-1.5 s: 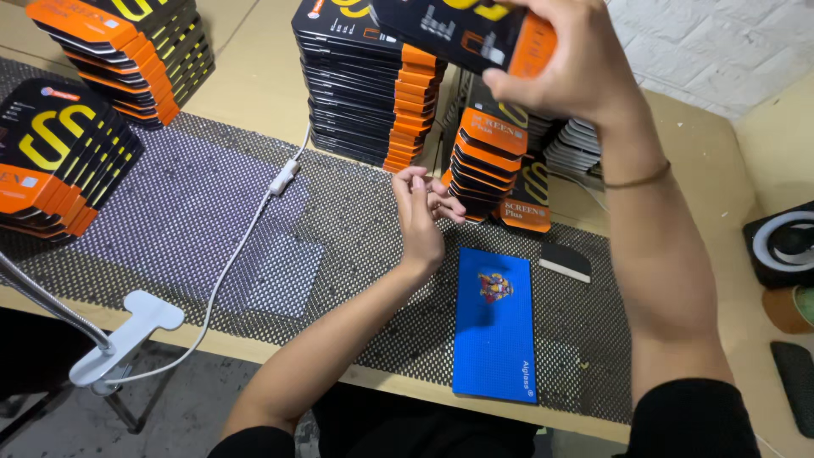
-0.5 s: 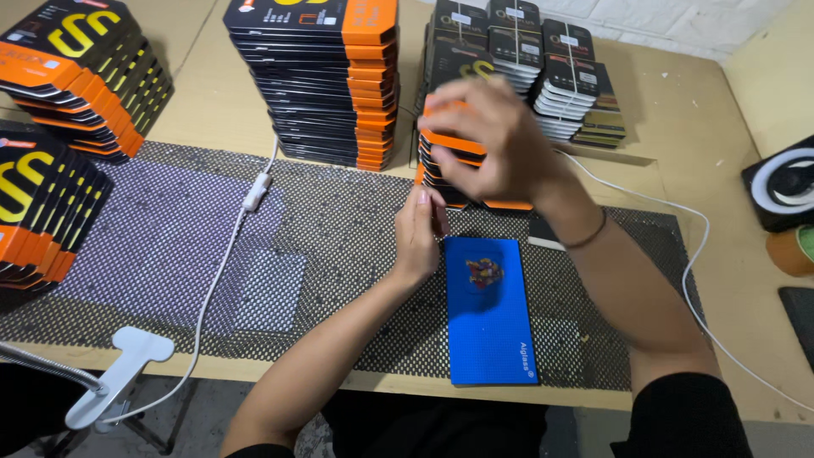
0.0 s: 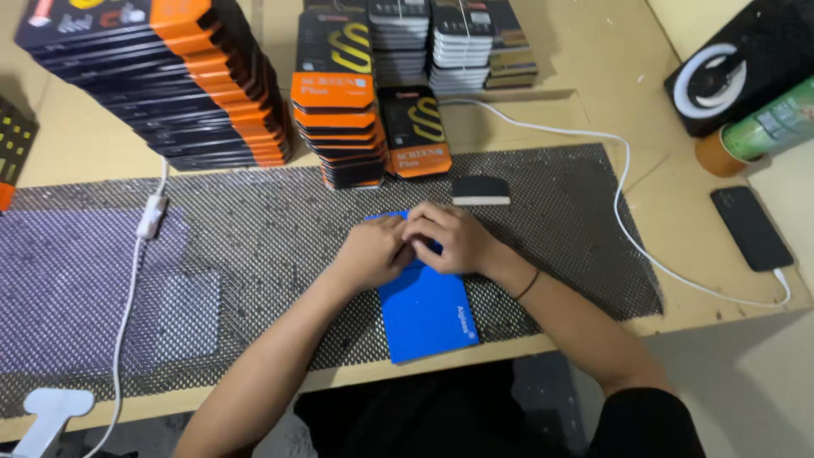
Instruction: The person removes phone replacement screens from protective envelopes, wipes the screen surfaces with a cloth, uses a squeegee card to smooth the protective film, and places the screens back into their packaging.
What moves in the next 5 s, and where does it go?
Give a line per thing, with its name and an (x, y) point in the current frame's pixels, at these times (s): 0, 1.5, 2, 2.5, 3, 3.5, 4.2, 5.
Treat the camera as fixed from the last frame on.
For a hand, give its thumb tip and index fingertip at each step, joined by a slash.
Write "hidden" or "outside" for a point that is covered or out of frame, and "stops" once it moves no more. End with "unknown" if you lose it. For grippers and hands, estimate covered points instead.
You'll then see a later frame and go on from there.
black hinged screen case with yellow logo: (333, 53) (375, 161) (442, 198) (498, 160) (430, 242) (426, 278) stops
orange cardboard sleeve: (333, 90) (398, 224) (423, 236) (363, 237) (316, 210) (314, 201) stops
left hand: (409, 245)/(406, 238) (359, 187)/(362, 149) (445, 260)/(399, 164) (379, 261)/(353, 195) (342, 233)/(307, 192) (462, 297)/(460, 269) (460, 286)/(451, 278) (462, 287)/(453, 276)
right hand: (414, 239)/(406, 231) (438, 245)/(450, 199) (453, 196)/(449, 175) (530, 139)/(528, 140) (430, 214)/(438, 183) (444, 217)/(441, 208) (468, 245)/(471, 259) (461, 246)/(470, 257)

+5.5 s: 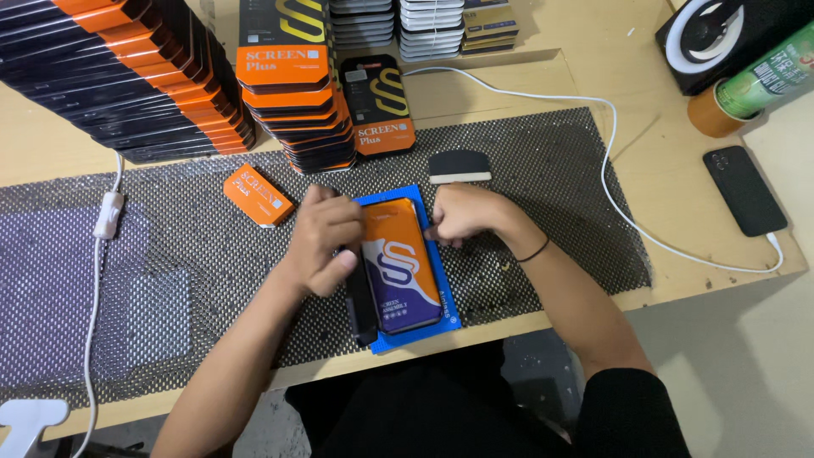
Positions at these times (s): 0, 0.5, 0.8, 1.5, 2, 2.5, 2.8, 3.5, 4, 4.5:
black hinged screen case with yellow logo: (382, 270) (360, 275) (358, 275) (361, 274) (354, 278) (257, 250) (219, 223) (175, 245) stops
orange and purple bubble envelope: (401, 265) (401, 265) (401, 265) (399, 265) (395, 262) (434, 203) (413, 211) (386, 199) (378, 212) (371, 200)
left hand: (358, 258)/(348, 252) (351, 217)/(341, 205) (352, 214)/(343, 204) (352, 212)/(344, 204) (338, 209)/(332, 207) (223, 185)/(217, 195) (160, 163)/(135, 174) (397, 238)/(354, 155) (380, 244)/(383, 169) (397, 233)/(372, 159)
right hand: (429, 237)/(445, 246) (404, 201)/(406, 200) (395, 217)/(399, 204) (389, 210)/(400, 208) (404, 199)/(408, 197) (455, 138)/(452, 135) (443, 147)/(437, 145) (418, 184)/(414, 174) (417, 198)/(412, 201) (490, 114)/(487, 123)

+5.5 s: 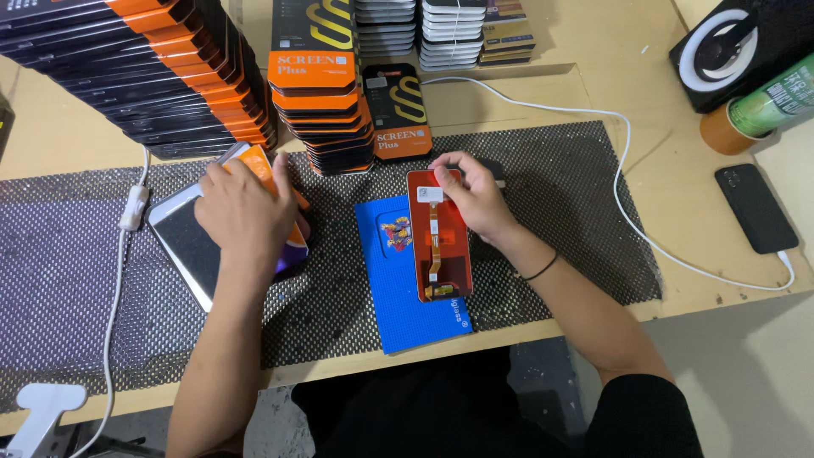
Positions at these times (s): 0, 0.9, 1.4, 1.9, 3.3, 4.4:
orange and purple bubble envelope: (270, 204) (251, 224) stops
phone replacement screen with red back: (440, 235) (409, 252) (410, 254) (409, 254) (402, 249) (405, 255)
left hand: (292, 160)/(245, 178) (384, 219)/(370, 200) (385, 219)/(377, 201) stops
right hand: (433, 173)/(429, 165) (414, 229)/(413, 192) (410, 239)/(409, 206) (408, 237)/(408, 193) (396, 337)/(398, 304) (412, 332)/(402, 326)

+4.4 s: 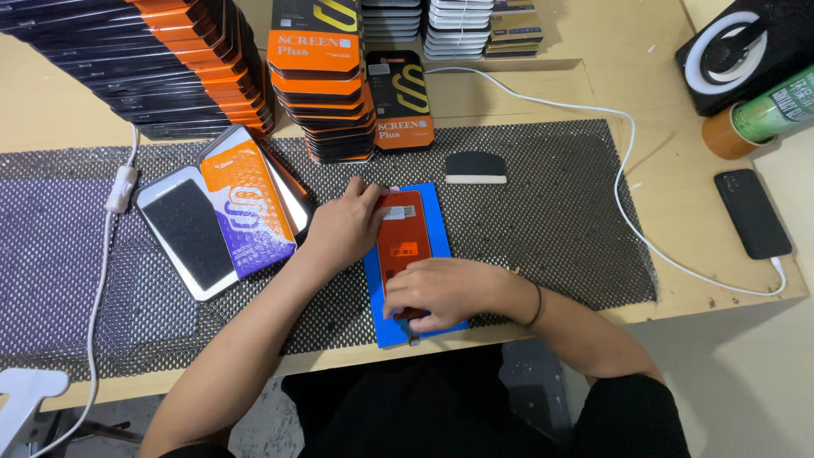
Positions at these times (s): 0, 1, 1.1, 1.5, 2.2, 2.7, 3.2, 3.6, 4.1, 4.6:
phone replacement screen with red back: (404, 247) (406, 245) (406, 246) (407, 248) (406, 247) (405, 248) (404, 249) (404, 249) (409, 229) (414, 225)
left hand: (384, 210)/(384, 194) (382, 213)/(380, 197) (382, 213)/(381, 197) (382, 214)/(381, 197) (383, 213)/(380, 197) (383, 212)/(381, 196) (382, 212)/(380, 195) (381, 212)/(379, 195) (373, 213)/(396, 213) (400, 236)/(400, 230)
right hand: (410, 325)/(399, 318) (391, 288)/(375, 283) (390, 285)/(373, 278) (394, 274)/(374, 274) (391, 272)/(373, 268) (425, 348)/(384, 319) (419, 354)/(397, 320) (401, 316)/(398, 313) (411, 260)/(394, 235) (435, 240)/(422, 190)

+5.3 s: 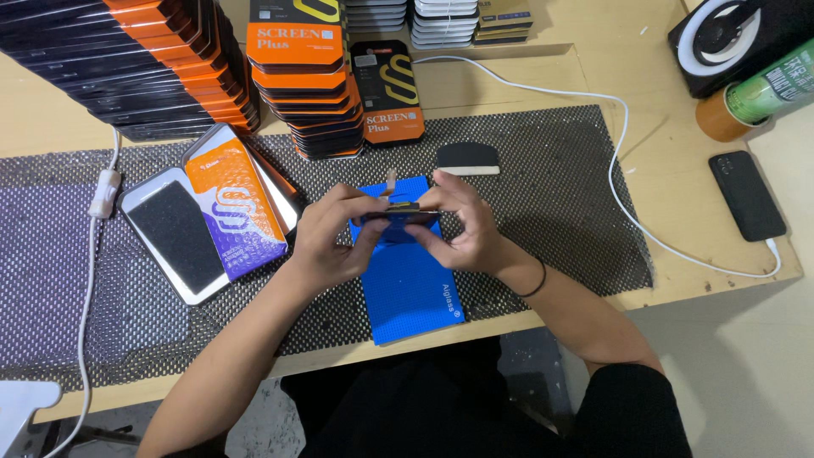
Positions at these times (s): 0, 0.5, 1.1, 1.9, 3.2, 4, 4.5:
phone replacement screen with red back: (398, 216) (397, 221) (367, 191) (416, 192) (403, 245) stops
clear printed protective film: hidden hidden (367, 191) (416, 191) (403, 245) stops
left hand: (387, 216)/(389, 199) (384, 219)/(385, 211) (309, 189)/(307, 185) (395, 228)/(397, 269) (405, 257)/(380, 191) (391, 200)/(381, 185) (385, 187)/(383, 185)
right hand: (407, 227)/(427, 173) (403, 228)/(396, 214) (401, 220)/(400, 210) (451, 141)/(439, 127) (405, 200)/(400, 184) (404, 337)/(399, 299) (392, 345)/(401, 300)

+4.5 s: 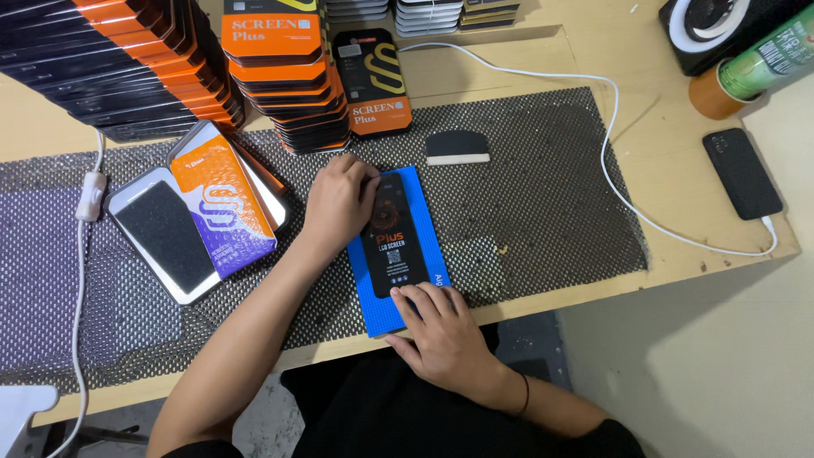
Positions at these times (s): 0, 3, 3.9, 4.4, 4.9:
clear printed protective film: (392, 235) (438, 336) (414, 348) (406, 325) (405, 325)
left hand: (374, 178)/(372, 177) (486, 405)/(470, 399) (423, 421)/(418, 414) (409, 372)/(402, 379) (402, 359)/(402, 372)
right hand: (385, 337)/(393, 291) (399, 328)/(415, 312) (402, 322)/(408, 303) (406, 355)/(409, 313) (402, 328)/(410, 317)

